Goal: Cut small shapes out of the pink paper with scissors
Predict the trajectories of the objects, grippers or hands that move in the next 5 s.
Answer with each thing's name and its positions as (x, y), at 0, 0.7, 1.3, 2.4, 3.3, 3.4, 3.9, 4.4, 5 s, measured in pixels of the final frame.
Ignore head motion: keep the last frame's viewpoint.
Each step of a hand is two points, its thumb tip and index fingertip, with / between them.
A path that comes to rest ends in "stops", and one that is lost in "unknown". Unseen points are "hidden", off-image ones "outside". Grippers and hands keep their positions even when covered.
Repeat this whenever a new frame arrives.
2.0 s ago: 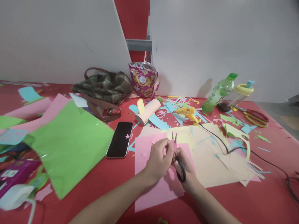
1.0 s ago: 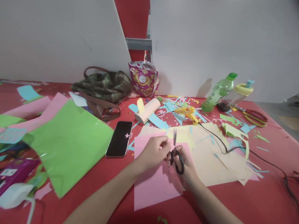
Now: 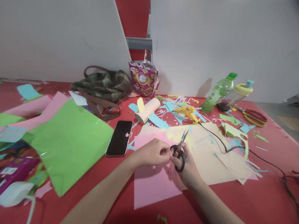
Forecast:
black-handled scissors: (179, 150) (185, 147) (175, 152) (170, 155) stops
small pink paper piece: (171, 154) (174, 150) (165, 137) (167, 139) (167, 139) (167, 139) (166, 139) stops
left hand: (151, 155)/(147, 161) (160, 149)/(156, 158) (149, 138)/(147, 147) (150, 141)/(145, 149) (151, 140)/(146, 149) (151, 140)/(146, 149) (149, 141)/(145, 150) stops
right hand: (155, 156)/(163, 152) (159, 152)/(167, 149) (152, 160)/(161, 155) (159, 165)/(156, 161) (158, 162)/(157, 162) (157, 163)/(157, 162) (157, 164)/(156, 162) stops

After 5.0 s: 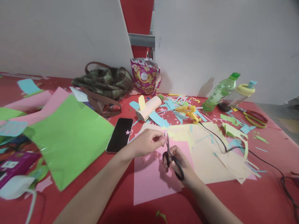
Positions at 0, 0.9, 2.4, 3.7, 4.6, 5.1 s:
small pink paper piece: (165, 136) (170, 138) (172, 138) stops
left hand: (150, 140)/(148, 148) (155, 139)/(151, 149) (159, 139)/(156, 150) stops
right hand: (156, 163)/(157, 159) (161, 162)/(158, 159) (161, 157)/(159, 158) (158, 157)/(159, 157) stops

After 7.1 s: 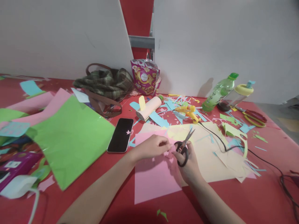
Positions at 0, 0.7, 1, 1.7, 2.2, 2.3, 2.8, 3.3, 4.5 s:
black-handled scissors: (183, 146) (179, 147) (171, 152) stops
small pink paper piece: (172, 149) (168, 141) (162, 131) (166, 135) (166, 136) (166, 136) (166, 136) stops
left hand: (156, 146)/(152, 154) (152, 140)/(149, 148) (147, 132)/(145, 139) (150, 138)/(149, 145) (151, 138)/(148, 145) (151, 138)/(148, 145) (151, 137)/(148, 145) (147, 139)/(146, 146) (148, 139)/(147, 147)
right hand: (158, 151)/(167, 148) (154, 154)/(163, 150) (150, 163)/(157, 156) (157, 165)/(156, 158) (157, 165)/(155, 159) (157, 164)/(156, 159) (157, 160)/(156, 159) stops

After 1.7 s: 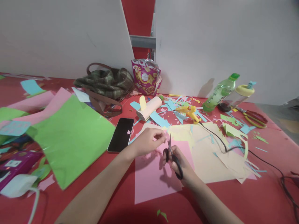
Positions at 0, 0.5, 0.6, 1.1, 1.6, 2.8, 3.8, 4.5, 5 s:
left hand: (151, 138)/(149, 145) (152, 138)/(149, 145) (152, 138)/(149, 145) (152, 137)/(149, 146) (148, 139)/(147, 146) (149, 140)/(147, 147) (154, 140)/(150, 148) (157, 138)/(153, 148) (159, 139)/(154, 149)
right hand: (157, 166)/(156, 158) (157, 165)/(156, 159) (157, 164)/(156, 159) (157, 160)/(157, 159) (156, 160)/(157, 160) (155, 161)/(157, 159) (159, 160)/(158, 159) (161, 156)/(160, 157) (159, 155)/(159, 156)

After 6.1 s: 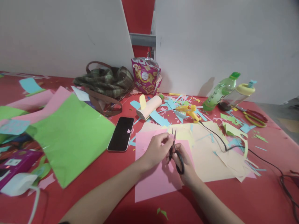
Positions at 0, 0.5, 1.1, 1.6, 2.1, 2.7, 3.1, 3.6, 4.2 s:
black-handled scissors: (175, 150) (174, 150) (180, 149) (183, 151) (184, 150) (191, 148) (190, 148) (184, 149) (189, 148)
small pink paper piece: (172, 138) (172, 137) (171, 144) (173, 153) (170, 149) (177, 149) (178, 150) (175, 153) (179, 150)
left hand: (159, 137)/(154, 149) (158, 137)/(154, 148) (154, 147)/(147, 153) (155, 156)/(149, 162) (151, 151)/(147, 157) (163, 149)/(160, 156) (162, 148)/(159, 157) (160, 152)/(153, 160) (165, 151)/(159, 159)
right hand: (158, 154)/(159, 155) (157, 154)/(159, 156) (160, 153)/(165, 152) (156, 157)/(165, 152) (159, 155)/(168, 150) (164, 151)/(174, 147) (164, 152)/(173, 148) (159, 154)/(169, 148) (164, 151)/(174, 147)

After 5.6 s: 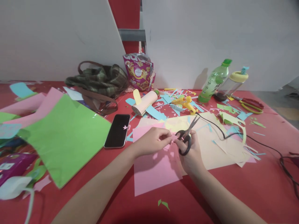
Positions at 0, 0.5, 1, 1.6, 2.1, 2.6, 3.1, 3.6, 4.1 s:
black-handled scissors: (186, 135) (169, 144) (166, 147) stops
small pink paper piece: (174, 138) (162, 124) (162, 128) (162, 130) (162, 130) (161, 129) stops
left hand: (158, 139)/(154, 147) (146, 125)/(144, 132) (145, 130)/(143, 138) (146, 132)/(143, 140) (144, 133)/(142, 139) stops
right hand: (160, 140)/(170, 136) (146, 153)/(156, 147) (153, 160)/(151, 150) (151, 159)/(153, 149) (152, 159)/(152, 150) (154, 155)/(153, 151) (152, 154)/(153, 152) stops

